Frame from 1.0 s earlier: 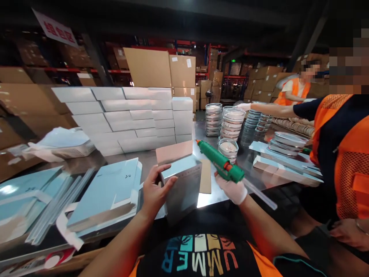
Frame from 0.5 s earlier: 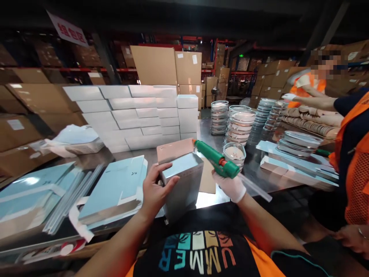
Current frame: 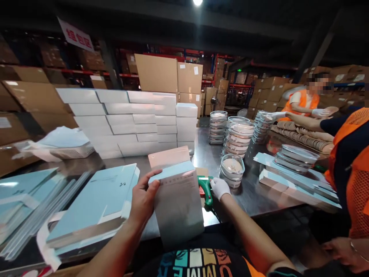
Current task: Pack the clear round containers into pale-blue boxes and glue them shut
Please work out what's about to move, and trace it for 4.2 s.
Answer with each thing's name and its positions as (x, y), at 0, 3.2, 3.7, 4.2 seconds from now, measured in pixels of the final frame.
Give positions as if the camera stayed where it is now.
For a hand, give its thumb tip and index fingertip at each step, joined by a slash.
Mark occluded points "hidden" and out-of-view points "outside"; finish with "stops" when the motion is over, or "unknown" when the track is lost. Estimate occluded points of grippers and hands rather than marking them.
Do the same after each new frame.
green hot glue gun: (205, 187) (214, 198) stops
clear round container: (232, 165) (255, 150) (194, 181) hidden
right hand: (205, 173)/(205, 181) (268, 161)/(263, 160) (191, 188)/(195, 170) (186, 178)/(184, 174)

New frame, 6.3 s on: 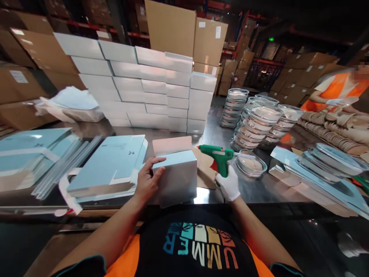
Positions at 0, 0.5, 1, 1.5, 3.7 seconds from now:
green hot glue gun: (218, 155) (199, 177) (206, 172) (211, 168) (217, 165)
pale-blue cardboard box: (176, 174) (184, 173) (186, 174) (182, 177) (191, 180)
left hand: (164, 165)/(163, 160) (182, 172)/(179, 166) (177, 170)/(175, 164) (174, 167)/(171, 162) (175, 165)/(171, 142)
right hand: (216, 172)/(218, 163) (200, 188)/(202, 186) unknown

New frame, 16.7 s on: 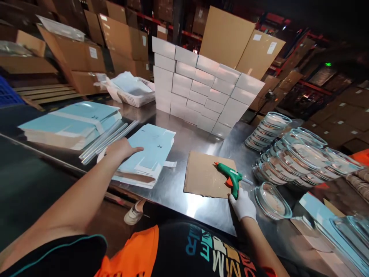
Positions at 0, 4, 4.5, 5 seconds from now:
green hot glue gun: (230, 176) hidden (248, 171) (242, 197)
pale-blue cardboard box: hidden (203, 172) (201, 172) (204, 184)

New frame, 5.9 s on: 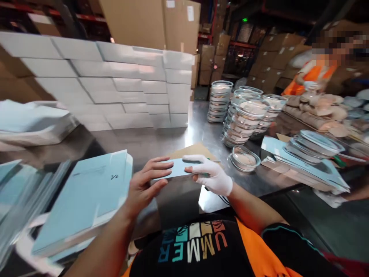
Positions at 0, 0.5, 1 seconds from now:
pale-blue cardboard box: (176, 185) (179, 177) (181, 173)
right hand: (191, 179)/(182, 171) (234, 161)/(238, 152) (255, 153)/(250, 154)

